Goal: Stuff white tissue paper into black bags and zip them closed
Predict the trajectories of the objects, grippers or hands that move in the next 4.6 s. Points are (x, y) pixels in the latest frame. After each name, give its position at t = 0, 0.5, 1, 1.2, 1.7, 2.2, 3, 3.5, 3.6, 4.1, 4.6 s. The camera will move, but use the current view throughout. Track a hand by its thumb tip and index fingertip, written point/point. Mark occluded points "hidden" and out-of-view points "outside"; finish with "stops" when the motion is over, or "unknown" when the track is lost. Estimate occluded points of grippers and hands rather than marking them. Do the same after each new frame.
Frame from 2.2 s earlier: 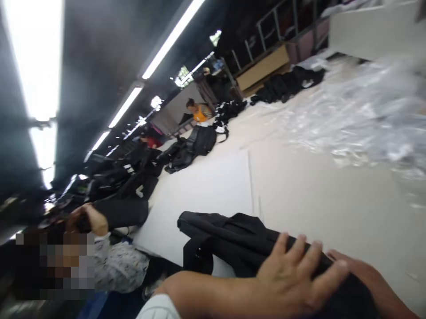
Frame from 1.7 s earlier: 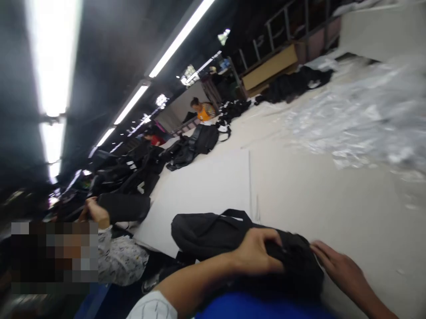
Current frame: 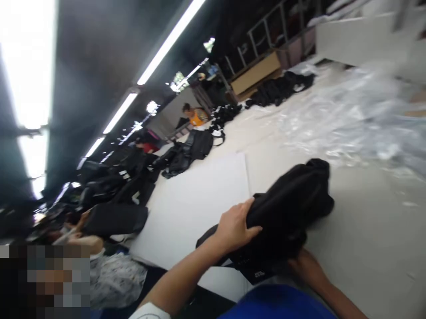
black bag with grey lining: (280, 222) (280, 216) (308, 194) (302, 189) (314, 186) (307, 193) (312, 187) (304, 187) (303, 188) (297, 193) (308, 200)
left hand: (261, 230)/(254, 200) (240, 237)/(230, 238) (276, 202)/(271, 204) (276, 194)/(269, 196) (291, 188)/(283, 186) (279, 185)/(280, 184) (304, 185)/(309, 185) (298, 191)/(303, 190) (297, 189)/(302, 187) (308, 243)/(279, 200) (329, 253)/(328, 238)

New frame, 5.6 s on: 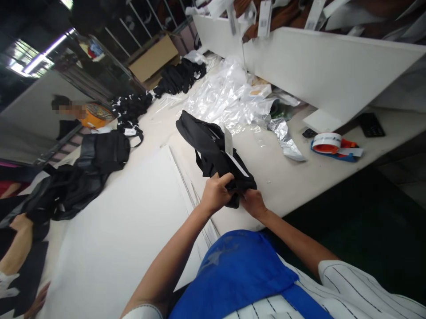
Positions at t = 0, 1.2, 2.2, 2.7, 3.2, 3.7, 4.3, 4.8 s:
black bag with grey lining: (214, 155) (217, 157) (201, 175) (204, 178) (221, 183) (228, 169) (231, 164) (234, 175)
left hand: (234, 188)/(235, 184) (215, 157)/(205, 161) (188, 203)/(178, 202) (161, 209)/(153, 203) (186, 201)/(179, 204) (184, 169)/(179, 162) (224, 190)/(221, 176) (233, 211)/(224, 191)
right hand: (241, 191)/(239, 192) (230, 196)/(228, 195) (246, 179)/(246, 179) (249, 172)/(251, 178) (258, 191)/(258, 195) (222, 215)/(224, 223) (237, 172)/(238, 168) (239, 190)/(238, 178)

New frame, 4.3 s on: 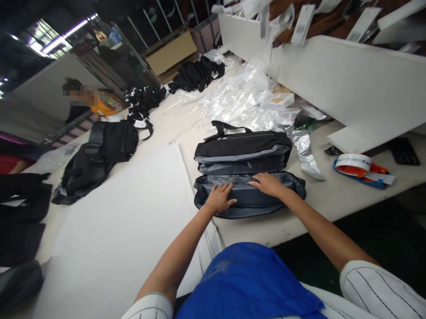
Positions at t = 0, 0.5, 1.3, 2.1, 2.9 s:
black bag with grey lining: (246, 173) (247, 185) (252, 185) (256, 187) (241, 189)
left hand: (237, 200)/(234, 184) (243, 223)/(235, 200) (235, 221)/(232, 204) (196, 216)/(196, 215) (223, 217)/(216, 203)
right hand: (252, 183)/(253, 178) (251, 201)/(251, 188) (246, 203)/(244, 192) (208, 211)/(202, 203) (266, 201)/(268, 189)

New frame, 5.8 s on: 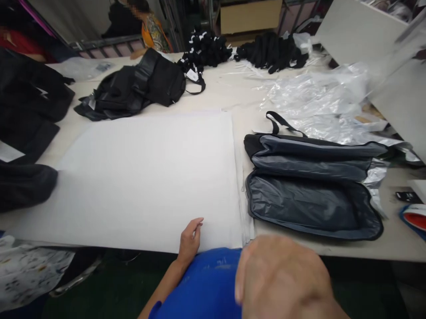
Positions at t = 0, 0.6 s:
left hand: (199, 228)/(203, 221) (127, 233)/(133, 229)
right hand: (224, 276)/(220, 276) (213, 195)/(228, 192)

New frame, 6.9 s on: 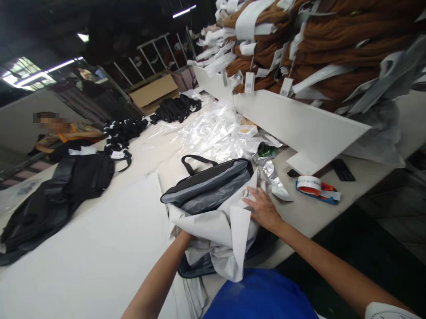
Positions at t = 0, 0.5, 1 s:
white tissue paper sheet: (216, 232) (223, 226) (229, 234)

